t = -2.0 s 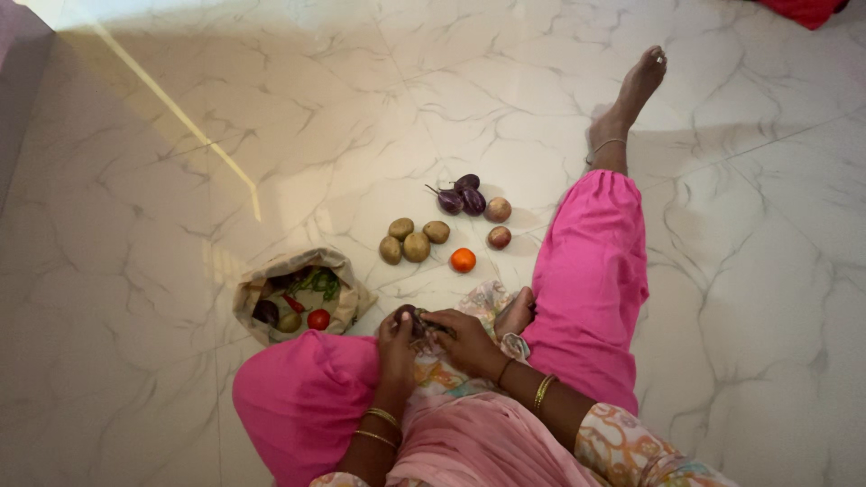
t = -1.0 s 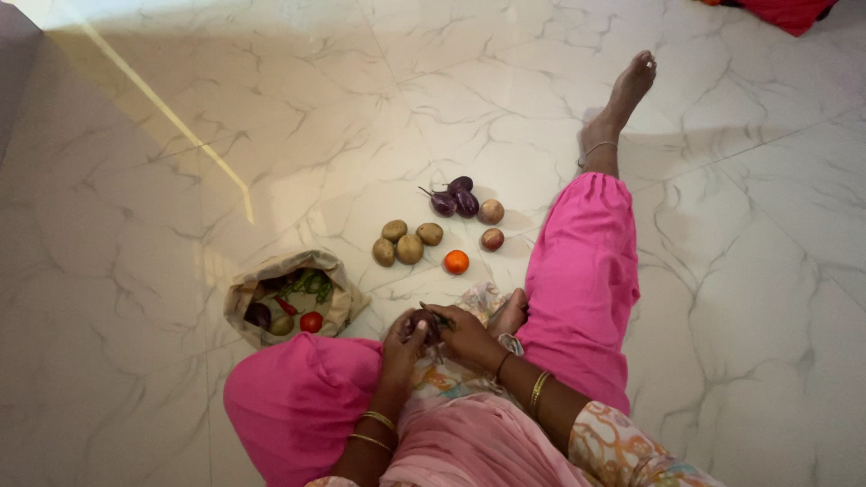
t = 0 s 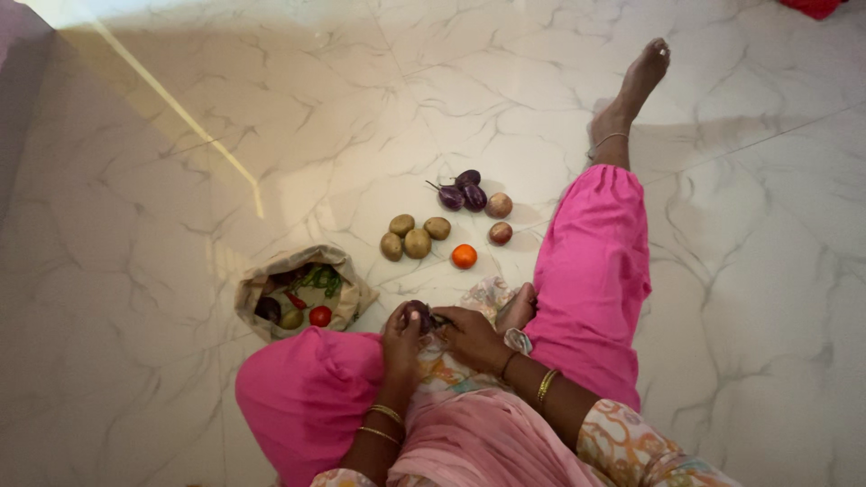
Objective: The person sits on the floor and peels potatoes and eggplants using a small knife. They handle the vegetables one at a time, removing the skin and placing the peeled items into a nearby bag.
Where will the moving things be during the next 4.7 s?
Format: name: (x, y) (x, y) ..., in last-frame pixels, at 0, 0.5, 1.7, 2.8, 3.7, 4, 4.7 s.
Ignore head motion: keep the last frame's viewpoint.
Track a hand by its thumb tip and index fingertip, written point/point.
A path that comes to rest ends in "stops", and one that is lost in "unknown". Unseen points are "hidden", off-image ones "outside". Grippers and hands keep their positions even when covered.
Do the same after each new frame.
small purple eggplant: (417, 317) (438, 323) (407, 319) (422, 323) (411, 322) (401, 320) (421, 317)
green eggplant stem: (438, 318) (441, 308) (430, 331) (436, 312) (435, 325) (429, 331) (477, 268)
left hand: (413, 314)/(411, 304) (433, 325)/(433, 311) (412, 313)/(412, 310) (423, 317)/(416, 311) (416, 315)/(410, 311) (410, 314)/(400, 309) (412, 313)/(413, 308)
right hand: (443, 328)/(431, 314) (450, 317)/(441, 303) (441, 336)/(426, 324) (446, 323)/(430, 308) (439, 332)/(424, 318) (436, 338)/(419, 321) (480, 281)/(480, 262)

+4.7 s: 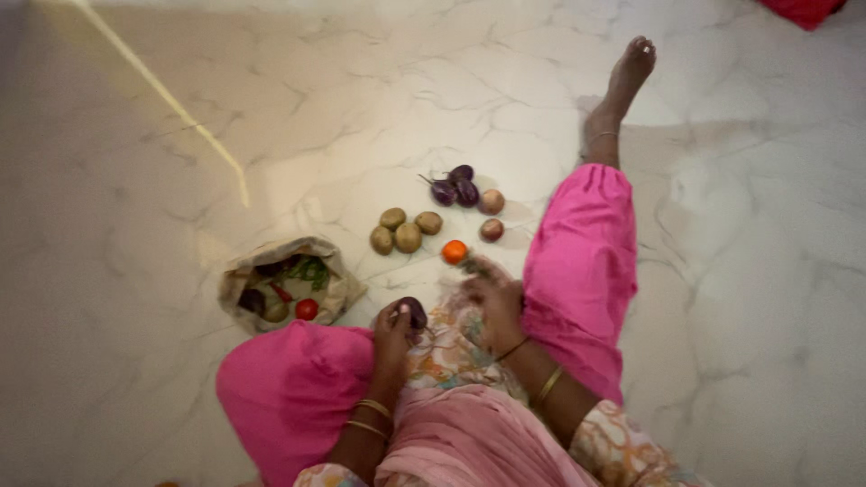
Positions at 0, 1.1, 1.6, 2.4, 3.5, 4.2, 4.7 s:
small purple eggplant: (411, 313) (415, 319) (415, 309) (421, 328) (416, 318) (428, 327) (407, 322)
green eggplant stem: (470, 265) (473, 281) (452, 292) (423, 313) (418, 308) (429, 309) (428, 323)
left hand: (403, 309)/(403, 304) (423, 319)/(422, 317) (428, 315)/(407, 297) (416, 332)/(412, 314) (410, 320)/(402, 308) (432, 327)/(432, 318) (406, 316)/(407, 306)
right hand: (472, 278)/(473, 258) (480, 293)/(477, 281) (461, 303)/(457, 289) (435, 322)/(426, 314) (430, 323)/(416, 311) (438, 314)/(428, 314) (427, 336)/(427, 329)

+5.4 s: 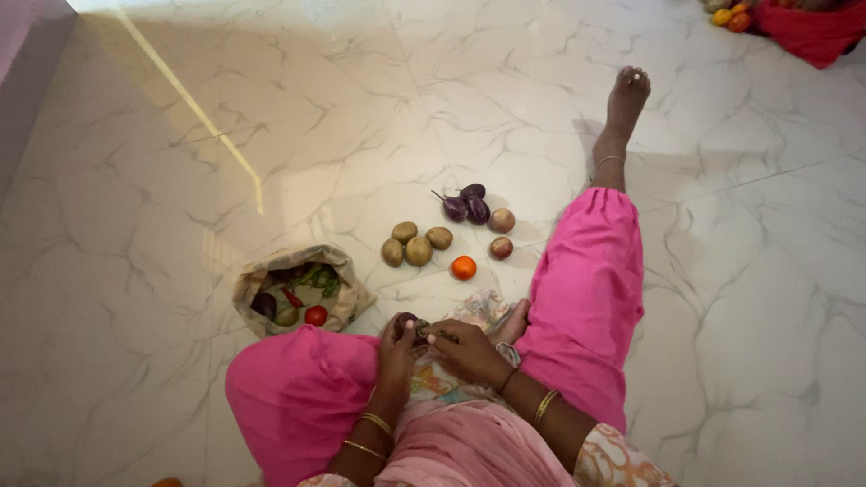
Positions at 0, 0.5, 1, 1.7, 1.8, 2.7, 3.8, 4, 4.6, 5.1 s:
small purple eggplant: (407, 326) (412, 325) (427, 329) (410, 327) (416, 328) stops
green eggplant stem: (425, 333) (435, 327) (440, 312) (436, 333) (435, 324) (440, 325) (438, 326) (434, 328) (433, 331) (432, 319)
left hand: (409, 322)/(413, 317) (412, 324)/(410, 313) (428, 333)/(425, 319) (411, 325)/(409, 314) (416, 325)/(414, 316) (424, 327)/(423, 318) (416, 326)/(412, 315) (416, 323)/(414, 313) (408, 319)/(415, 312) (417, 324)/(419, 317)
right hand: (433, 339)/(429, 333) (435, 341)/(430, 326) (448, 324)/(441, 315) (437, 341)/(428, 330) (441, 335)/(432, 323) (443, 341)/(435, 326) (442, 334)/(433, 327) (440, 337)/(430, 325) (440, 338)/(429, 328) (441, 332)/(431, 320)

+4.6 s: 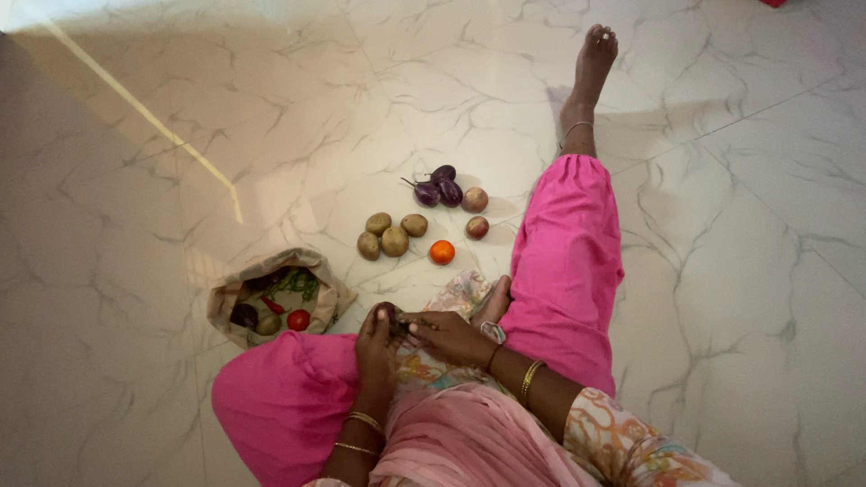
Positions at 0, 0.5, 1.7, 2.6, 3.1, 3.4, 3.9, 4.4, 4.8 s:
small purple eggplant: (388, 318) (396, 320) (411, 321) (396, 320) (411, 321) (384, 313) (407, 316) (396, 319) (382, 315)
green eggplant stem: (406, 321) (404, 309) (408, 301) (402, 307) (411, 303) (402, 319) (412, 300) (401, 308) (404, 318)
left hand: (381, 311)/(389, 304) (392, 315)/(395, 307) (403, 320)/(397, 306) (395, 317)/(399, 310) (413, 320)/(413, 309) (386, 316)/(381, 305) (403, 319)/(394, 302) (391, 317)/(391, 309) (382, 314)/(378, 306)
right hand: (413, 327)/(402, 319) (414, 322)/(403, 310) (416, 318)/(405, 304) (412, 322)/(403, 312) (419, 311)/(407, 306) (409, 328)/(398, 316) (421, 315)/(412, 303) (412, 321)/(401, 309) (412, 324)/(403, 320)

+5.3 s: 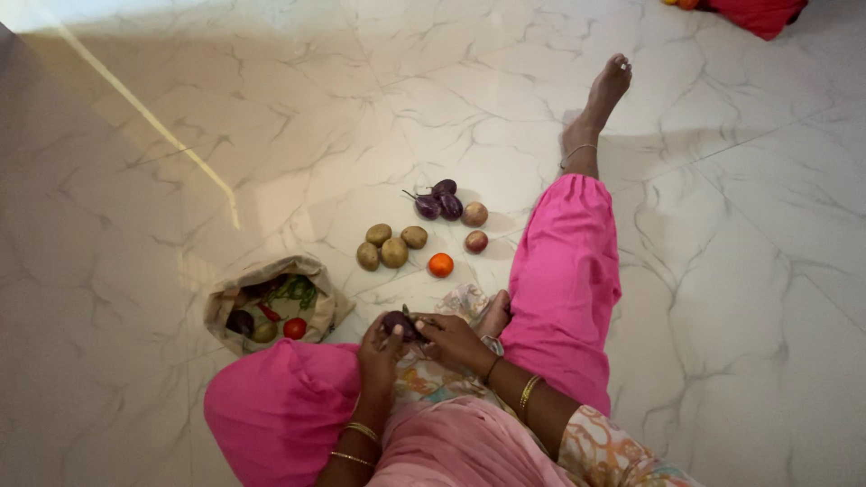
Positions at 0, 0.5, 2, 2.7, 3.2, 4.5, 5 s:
small purple eggplant: (398, 325) (403, 328) (369, 262) (410, 332) (419, 326) (435, 309) (406, 322)
left hand: (397, 329)/(389, 316) (406, 326)/(399, 315) (379, 275)/(353, 254) (427, 331)/(391, 305) (429, 332)/(389, 296) (445, 314)/(431, 282) (429, 326)/(397, 299)
right hand: (419, 325)/(410, 323) (421, 324)/(411, 324) (431, 316)/(421, 319) (422, 327)/(417, 316) (438, 329)/(432, 306) (453, 298)/(438, 298) (429, 323)/(416, 315)

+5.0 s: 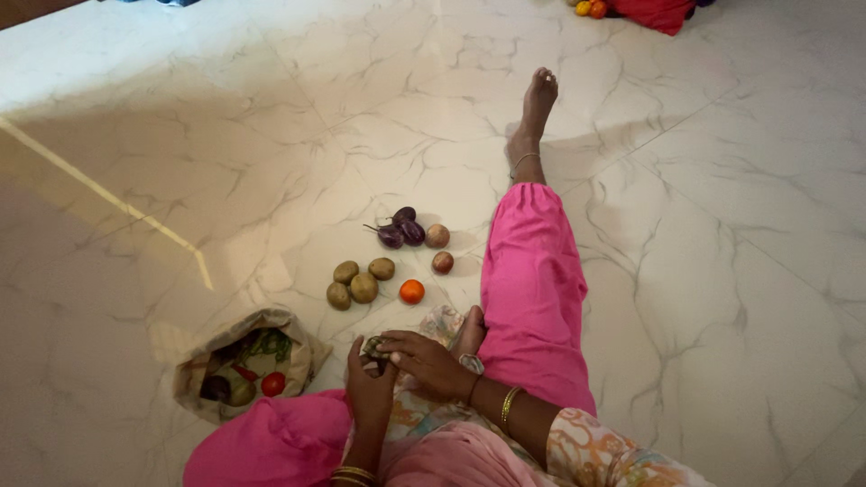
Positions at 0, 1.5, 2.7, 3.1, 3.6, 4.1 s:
green eggplant stem: (375, 346) (377, 353) (375, 357) (382, 346) (377, 350) (380, 368)
left hand: (397, 357)/(362, 335) (393, 366)/(369, 350) (406, 376)/(357, 345) (388, 367)/(365, 352) (378, 359)/(372, 358) (356, 361)/(356, 356)
right hand: (395, 354)/(381, 348) (394, 367)/(382, 357) (385, 354)/(380, 353) (393, 354)/(381, 343) (387, 358)/(382, 352) (387, 372)/(377, 361)

